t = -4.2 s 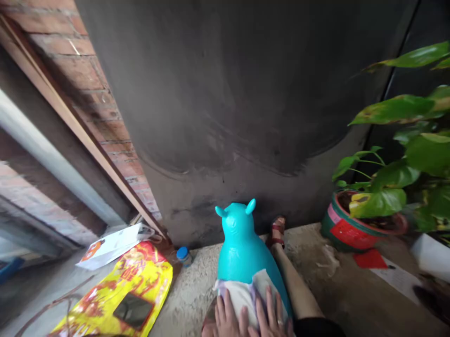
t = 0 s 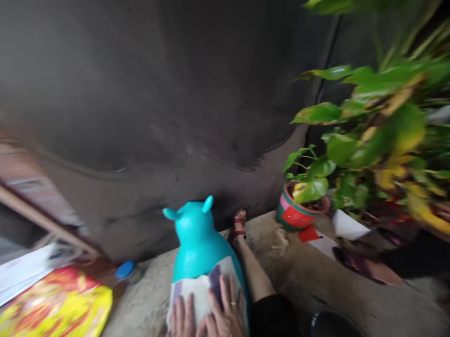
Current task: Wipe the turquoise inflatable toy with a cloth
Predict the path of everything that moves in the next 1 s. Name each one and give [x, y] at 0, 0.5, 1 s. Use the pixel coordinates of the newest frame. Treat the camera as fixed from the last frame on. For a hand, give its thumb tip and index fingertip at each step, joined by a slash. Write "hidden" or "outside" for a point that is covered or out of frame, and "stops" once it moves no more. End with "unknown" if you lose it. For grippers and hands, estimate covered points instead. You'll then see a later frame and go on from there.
white and purple striped cloth: [205, 300] [205, 251] [207, 296]
right hand: [204, 312]/[206, 285] [214, 254]/[216, 238] [205, 270]/[206, 252]

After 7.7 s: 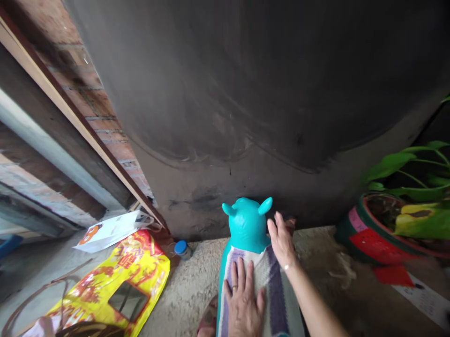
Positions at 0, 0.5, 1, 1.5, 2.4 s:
white and purple striped cloth: [256, 288] [256, 302] [249, 273] [258, 309] [261, 312]
left hand: [256, 287]/[250, 263] [248, 320]/[242, 292] [247, 270]/[236, 253] [249, 328]/[242, 301] outside/[252, 307]
right hand: [269, 225]/[271, 218] [268, 319]/[269, 295] [257, 265]/[257, 246] [269, 324]/[271, 300] [268, 333]/[276, 307]

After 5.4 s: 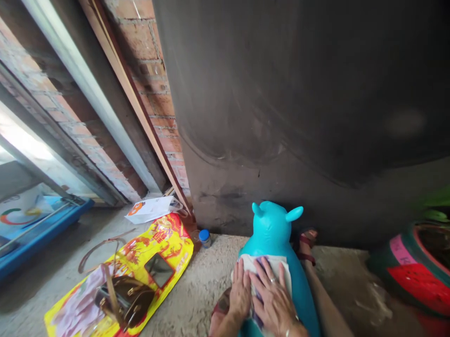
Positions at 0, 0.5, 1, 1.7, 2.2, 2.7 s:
white and purple striped cloth: [262, 284] [265, 307] [267, 283] [273, 312] [270, 276] [271, 305]
left hand: [247, 274]/[242, 262] [252, 313]/[245, 291] [257, 286]/[248, 266] unknown
right hand: [259, 296]/[246, 272] [270, 335]/[259, 314] [271, 278]/[283, 262] [284, 308]/[289, 296] [282, 263]/[291, 254] unknown

